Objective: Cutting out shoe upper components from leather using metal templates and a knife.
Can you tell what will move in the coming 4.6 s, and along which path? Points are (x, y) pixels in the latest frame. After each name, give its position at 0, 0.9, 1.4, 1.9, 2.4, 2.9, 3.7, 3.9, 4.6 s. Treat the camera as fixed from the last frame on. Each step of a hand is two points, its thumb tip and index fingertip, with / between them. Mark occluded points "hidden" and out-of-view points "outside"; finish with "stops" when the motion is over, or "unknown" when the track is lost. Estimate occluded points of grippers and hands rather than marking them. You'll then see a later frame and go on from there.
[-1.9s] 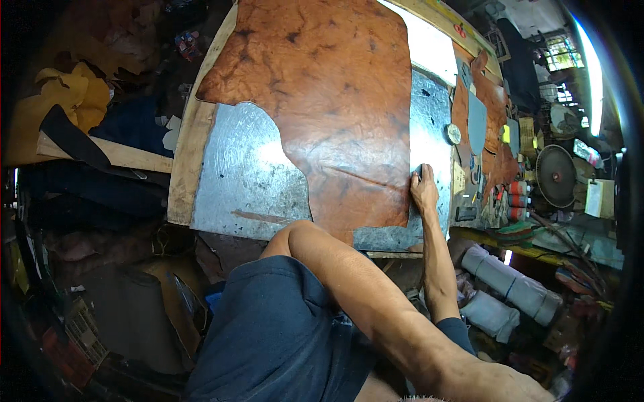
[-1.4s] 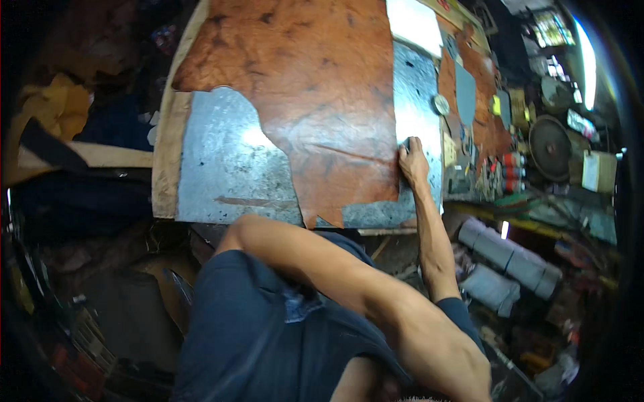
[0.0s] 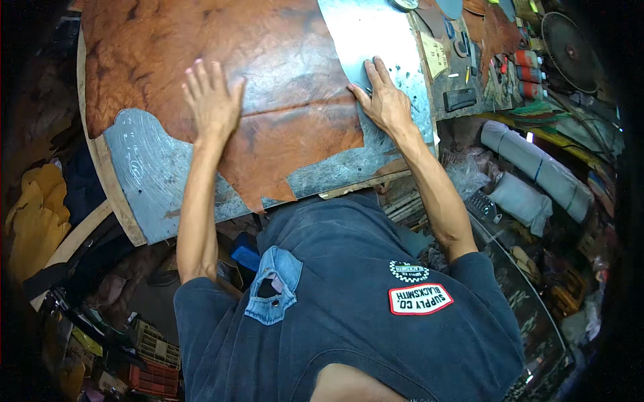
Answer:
large brown leather hide: (226, 60) (228, 83) (236, 71) (242, 67) (242, 74) (242, 74) (212, 14) (211, 11) (220, 22)
small rounded metal template: (364, 62) (381, 96) (388, 107) (385, 106) (388, 104) (390, 87) (391, 97) (392, 97) hidden
dark-handled cutting knife: hidden (414, 88) (423, 114) (419, 109) (423, 112) (382, 126) (387, 161) (384, 159) hidden
left hand: (244, 80)/(217, 58) (354, 110)/(332, 74) (286, 108)/(257, 78) (320, 102)/(301, 76) (263, 114)/(242, 97) (320, 120)/(293, 94) (105, 112)/(89, 120) (106, 102)/(88, 111) (115, 106)/(117, 110)
right hand: (352, 87)/(370, 62) (391, 63)/(392, 60) (411, 84)/(412, 80) (407, 80)/(405, 78) (413, 80)/(411, 77) (374, 93)/(366, 86) (378, 138)/(371, 122) (382, 133)/(377, 117) (432, 126)/(432, 122)

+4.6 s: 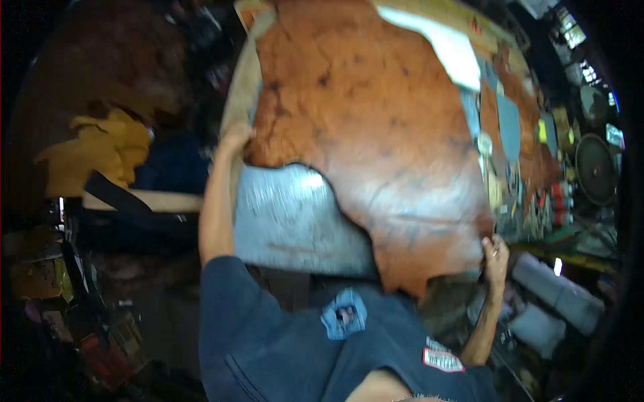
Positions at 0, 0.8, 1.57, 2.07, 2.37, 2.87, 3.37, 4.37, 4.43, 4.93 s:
large brown leather hide: (372, 121) (403, 168) (405, 159) (408, 158) (404, 158) (387, 164) (394, 159) (401, 165) stops
large arch-shaped metal template: (508, 128) (508, 128) (512, 124) (515, 123) (537, 131) (497, 154) (452, 213) (347, 171) (342, 172) (334, 183)
left hand: (253, 128)/(250, 133) (346, 198)/(316, 164) (329, 220)/(300, 196) (299, 200)/(277, 187) (290, 209)/(279, 202) (306, 218)/(305, 220) (307, 228)/(305, 230) (320, 214)/(312, 195) (324, 216)/(315, 193) (322, 183)/(310, 151)
right hand: (486, 242)/(485, 241) (511, 266)/(514, 263) (500, 148)/(510, 154) (500, 145)/(506, 147) (543, 146)/(542, 149) (501, 207)/(502, 200) (526, 174)/(516, 159) (375, 221)/(399, 192) (370, 223)/(394, 194) (370, 221)/(387, 195)

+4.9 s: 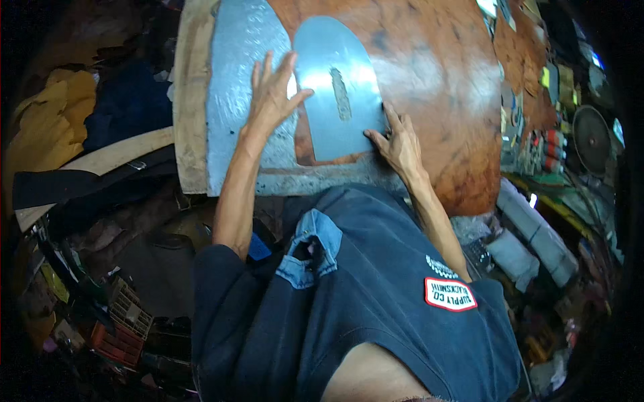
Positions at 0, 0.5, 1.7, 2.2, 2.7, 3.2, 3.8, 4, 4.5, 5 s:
dark-handled cutting knife: hidden hidden hidden hidden hidden (306, 69) (311, 78) (287, 89) (314, 134) (325, 193)
left hand: (310, 90)/(292, 53) (303, 97)/(297, 70) (307, 103)/(299, 77) (300, 110)/(292, 78) (329, 81)/(326, 66) (368, 81)/(366, 71) (359, 75)/(357, 58) (315, 89)/(312, 80) (310, 107)/(316, 92) (311, 110)/(314, 89)
right hand: (370, 133)/(389, 104) (375, 153)/(386, 128) (372, 149)/(384, 120) (371, 149)/(380, 121) (353, 133)/(352, 116) (304, 78)/(307, 65) (312, 90)/(313, 80) (307, 100)/(309, 91) (317, 142)/(319, 132) (325, 196)/(327, 183)

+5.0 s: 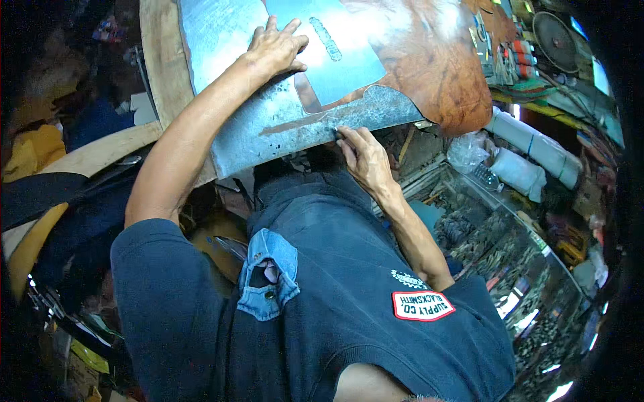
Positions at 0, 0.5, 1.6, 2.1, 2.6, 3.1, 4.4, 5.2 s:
dark-handled cutting knife: (342, 139) hidden outside (260, 3) (263, 5) outside outside outside
narrow leather offcut: (307, 95) (329, 125) hidden hidden hidden hidden hidden hidden
left hand: (300, 67)/(296, 46) (296, 68)/(295, 47) (323, 47)/(296, 20) (320, 48)/(300, 19) (317, 49)/(301, 20) (326, 49)/(300, 18) (325, 49)/(301, 17) (331, 51)/(301, 13)
right hand: (343, 141)/(342, 128) (364, 166)/(352, 142) outside (267, 3)/(256, 9) (267, 3)/(257, 10) outside outside outside

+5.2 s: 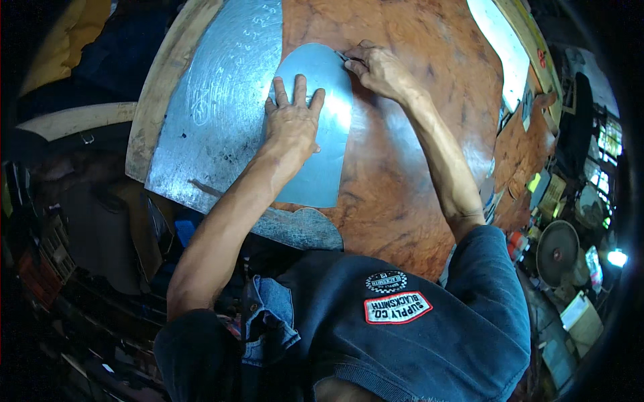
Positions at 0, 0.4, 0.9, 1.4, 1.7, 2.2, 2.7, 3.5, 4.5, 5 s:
dark-handled cutting knife: (348, 58) (362, 135) (339, 216) (311, 230) (267, 193) (270, 186) (340, 190) (342, 190) (371, 184) (350, 201)
left hand: (314, 147)/(320, 90) (313, 145)/(320, 88) (318, 134)/(325, 82) (308, 139)/(317, 114) (280, 153)/(313, 121) (274, 146)/(316, 109) (280, 154)/(316, 115) (310, 162)/(314, 117) (310, 166)/(316, 121) (313, 166)/(318, 120)
right hand: (350, 63)/(349, 55) (356, 112)/(359, 107) (339, 219)/(342, 213) (310, 234)/(312, 221) (277, 200)/(273, 189) (286, 198)/(277, 183) (326, 199)/(313, 188) (325, 200)/(316, 188) (360, 193)/(347, 188) (356, 208)/(351, 199)

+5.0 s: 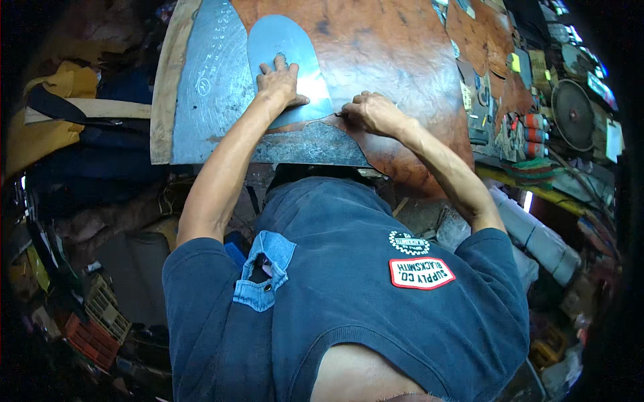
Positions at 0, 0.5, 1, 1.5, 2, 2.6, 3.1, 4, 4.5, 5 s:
large arch-shaped metal template: (288, 70) (288, 70) (288, 70) (286, 68) (286, 76) (375, 87) stops
dark-handled cutting knife: (347, 114) hidden hidden hidden hidden hidden (342, 75) (424, 69) (444, 70) (453, 66)
arch-shaped brown leather piece: hidden hidden hidden hidden (292, 129) (280, 91) (283, 64) (447, 34) (432, 24) hidden
thin leather strip: (292, 127) (315, 153) (338, 178) hidden hidden hidden hidden hidden hidden hidden
left hand: (304, 102)/(293, 68) (308, 96)/(298, 64) (309, 100)/(297, 70) (267, 89)/(253, 79) (270, 99)/(276, 97) (246, 91)/(248, 79) (255, 45)/(272, 41) (344, 88)/(338, 64) (333, 93)/(325, 69) (363, 86)/(351, 64)
right hand: (355, 117)/(347, 113) (337, 142)/(319, 120) (372, 193)/(365, 174) (366, 131)/(373, 122) (327, 103)/(342, 92) (406, 122)/(410, 119) (335, 80)/(343, 53) (473, 63)/(475, 54) (448, 49)/(446, 51) (458, 45)/(452, 44)

